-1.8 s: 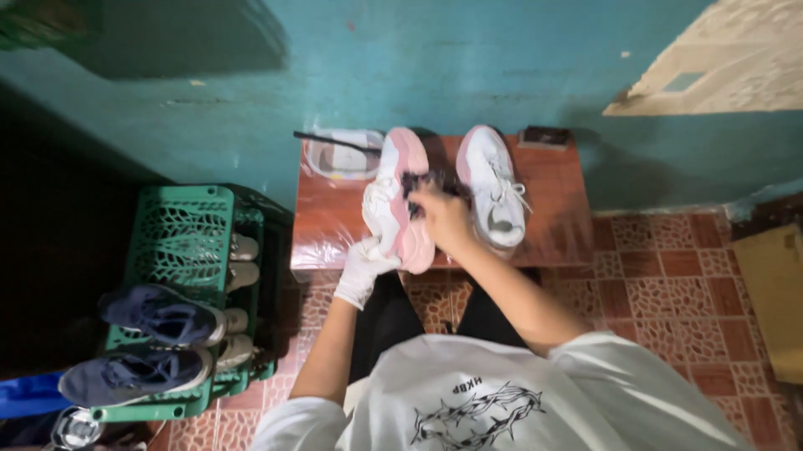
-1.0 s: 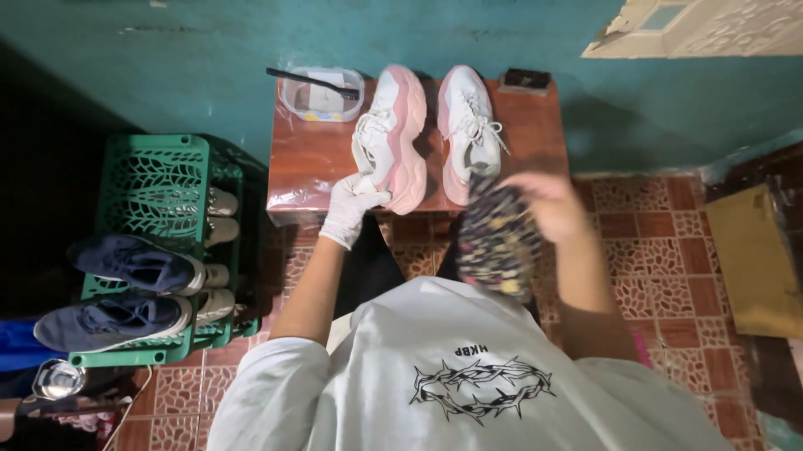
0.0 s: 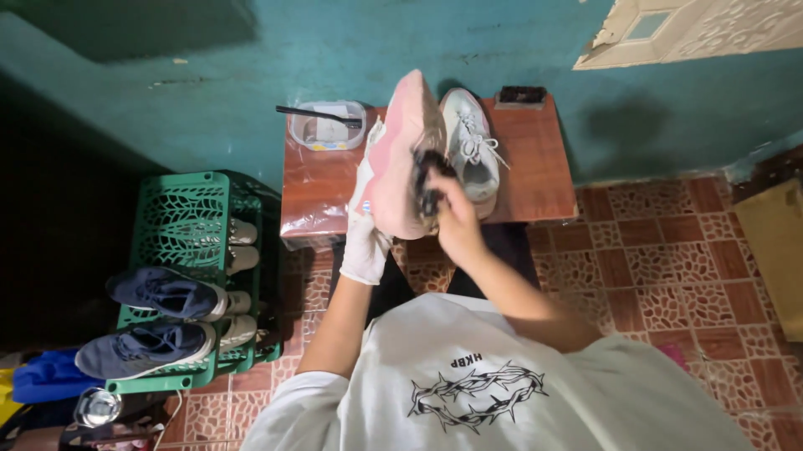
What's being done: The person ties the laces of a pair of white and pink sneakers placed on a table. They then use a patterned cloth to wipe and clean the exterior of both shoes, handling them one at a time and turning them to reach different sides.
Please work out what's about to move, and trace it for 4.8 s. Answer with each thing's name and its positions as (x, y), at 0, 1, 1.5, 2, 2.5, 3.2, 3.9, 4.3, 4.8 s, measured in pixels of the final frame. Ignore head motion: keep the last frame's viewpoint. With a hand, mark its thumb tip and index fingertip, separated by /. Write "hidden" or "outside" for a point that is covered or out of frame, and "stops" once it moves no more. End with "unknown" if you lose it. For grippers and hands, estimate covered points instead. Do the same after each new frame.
white and pink sneaker: (404, 153) (399, 169) (407, 163) (409, 161) (409, 164) (407, 165) (411, 150) stops
dark floral patterned cloth: (429, 183) (481, 233) (553, 133) (547, 146) (557, 115) (571, 96) (534, 132) (529, 151) (506, 130)
left hand: (376, 203)/(366, 170) (387, 233)/(379, 213) (417, 219)/(403, 210) (432, 220)/(418, 208) (429, 218)/(416, 207) (424, 217)/(414, 203) (434, 209)/(414, 174) (484, 206)/(478, 163) (487, 205)/(476, 183)
right hand: (440, 202)/(425, 188) (507, 198)/(494, 179) (528, 167)/(516, 155) (509, 169)/(514, 148) (616, 97)/(612, 96) (590, 115)/(583, 75) (523, 138)/(528, 110) (510, 154)/(524, 131) (499, 127)/(524, 106)

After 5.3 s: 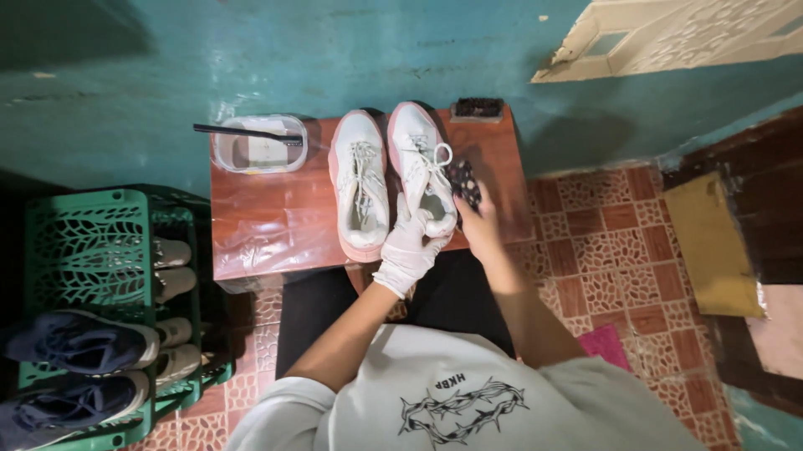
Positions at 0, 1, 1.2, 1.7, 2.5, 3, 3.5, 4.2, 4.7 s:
dark floral patterned cloth: (464, 183) (522, 202) (474, 174) (512, 235) (519, 211) (462, 188) (498, 181) (490, 145) (493, 148)
left hand: (447, 239)/(417, 198) (439, 236)/(417, 200) (441, 239)/(428, 213) (444, 223)/(411, 189) (446, 233)/(415, 193) (446, 238)/(432, 215) (435, 224)/(412, 199) (444, 238)/(431, 198) (367, 225)/(333, 197)
right hand: (455, 194)/(467, 179) (518, 201)/(530, 183) (473, 180)/(498, 164) (508, 234)/(516, 218) (507, 208)/(519, 191) (453, 196)/(462, 171) (485, 184)/(501, 162) (487, 158)/(491, 128) (496, 189)/(496, 174)

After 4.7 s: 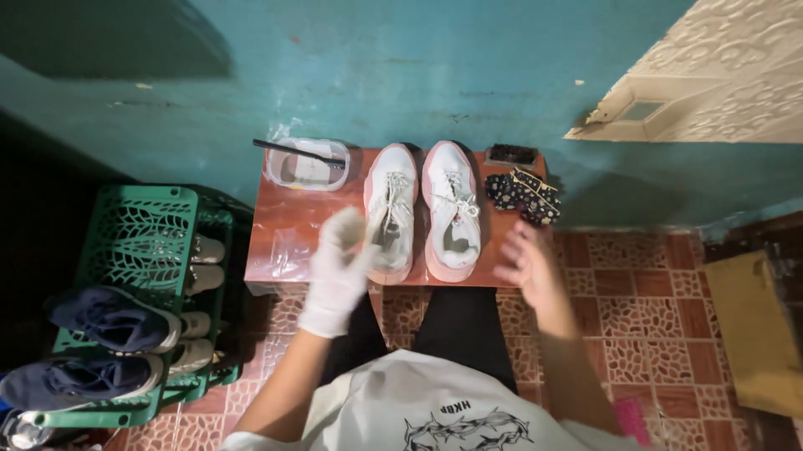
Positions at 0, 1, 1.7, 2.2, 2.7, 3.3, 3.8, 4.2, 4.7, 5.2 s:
white and pink sneaker: (391, 210) (391, 206) (371, 209) (378, 207) (375, 209) (379, 198) (384, 193) (388, 205) stops
dark floral patterned cloth: (522, 195) (522, 195) (496, 182) (447, 189) (392, 198) (389, 219) (381, 208) (402, 202) (427, 262) (467, 227)
left hand: (391, 248)/(364, 217) (390, 242)/(368, 219) (376, 267)/(325, 208) (406, 278)/(349, 209) (406, 280)/(352, 214) (396, 273)/(357, 213) (409, 279)/(351, 215) (403, 281)/(346, 216) (399, 277)/(345, 217) (454, 263)/(468, 230)
right hand: (519, 234)/(521, 220) (463, 241)/(478, 222) (501, 191)/(511, 184) (407, 204)/(375, 181) (390, 224)/(361, 215) (387, 258)/(366, 257) (402, 251)/(362, 247) (422, 222)/(384, 199) (443, 259)/(422, 225) (486, 240)/(463, 211)

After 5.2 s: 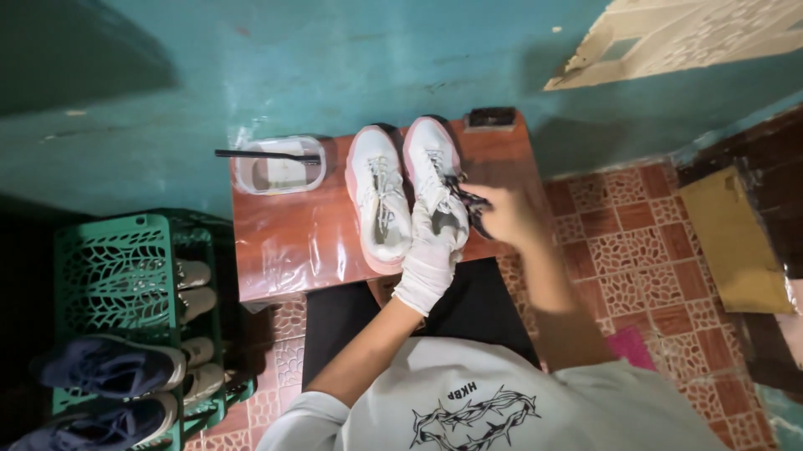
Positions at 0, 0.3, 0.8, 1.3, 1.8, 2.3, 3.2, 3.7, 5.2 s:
white and pink sneaker: (435, 185) (448, 183) (456, 179) (455, 184) (444, 188) (436, 187) (443, 195) (444, 197) (444, 189)
dark floral patterned cloth: (468, 203) (491, 133) (486, 220) (470, 185) (523, 231) (463, 218) (529, 227) (487, 244) (461, 221)
left hand: (466, 244)/(476, 209) (470, 246)/(477, 209) (474, 251)/(476, 211) (474, 250)/(468, 208) (468, 251)/(453, 208) (456, 254)/(425, 216) (459, 262)/(409, 220) (457, 272)/(455, 246) (466, 256)/(408, 205)
right hand: (489, 213)/(461, 188) (496, 140)/(480, 114) (492, 221)/(477, 196) (471, 193)/(464, 164) (531, 237)/(523, 205) (462, 235)/(458, 203) (520, 228)/(533, 198) (501, 250)/(484, 228) (472, 215)/(478, 229)

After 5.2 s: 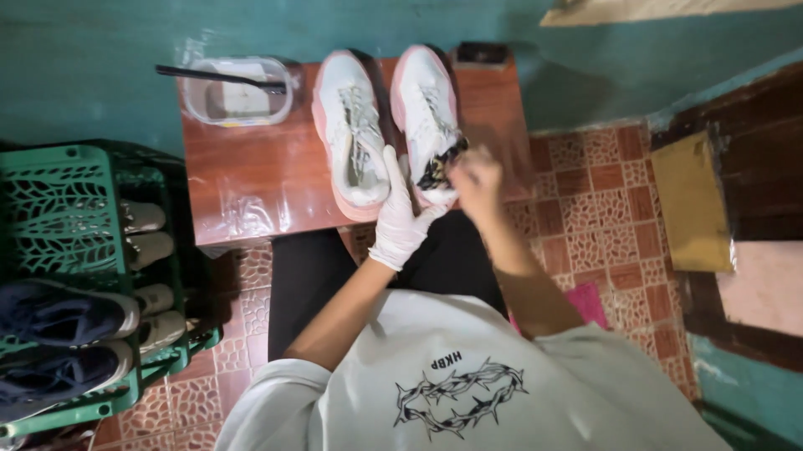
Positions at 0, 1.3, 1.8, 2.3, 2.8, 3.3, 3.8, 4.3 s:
dark floral patterned cloth: (443, 165) (509, 277) (591, 169) (507, 187) (452, 110) (496, 221) (472, 159) (532, 147)
left hand: (446, 202)/(386, 143) (446, 204)/(404, 142) (460, 215)/(426, 143) (451, 206)/(418, 160) (447, 206)/(435, 201) (440, 208)/(430, 198) (454, 200)/(438, 184) (449, 202)/(434, 179)
right hand: (455, 159)/(460, 174) (491, 240)/(473, 257) (597, 154)/(576, 147) (499, 190)/(504, 169) (439, 130)/(448, 100) (498, 221)/(490, 200) (457, 160)/(465, 141) (533, 141)/(543, 111)

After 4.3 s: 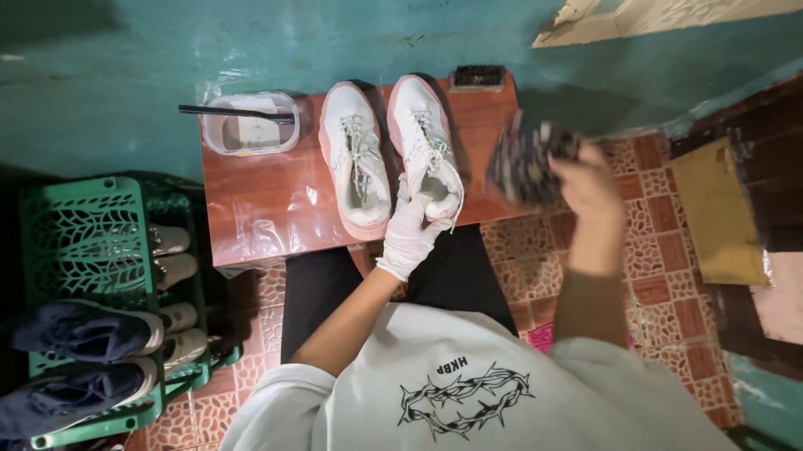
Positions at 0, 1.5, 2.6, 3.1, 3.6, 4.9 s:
dark floral patterned cloth: (529, 163) (531, 187) (486, 125) (486, 125) hidden (464, 126)
left hand: (452, 217)/(436, 197) (452, 221)/(437, 197) (459, 158)/(438, 158) (428, 169)/(425, 168) (433, 176)/(430, 167) (472, 221)/(450, 178)
right hand: (531, 157)/(540, 127) (525, 179)/(534, 161) (440, 147)/(440, 146) (437, 125)/(435, 124) (449, 116)/(445, 110) (468, 159)/(470, 120)

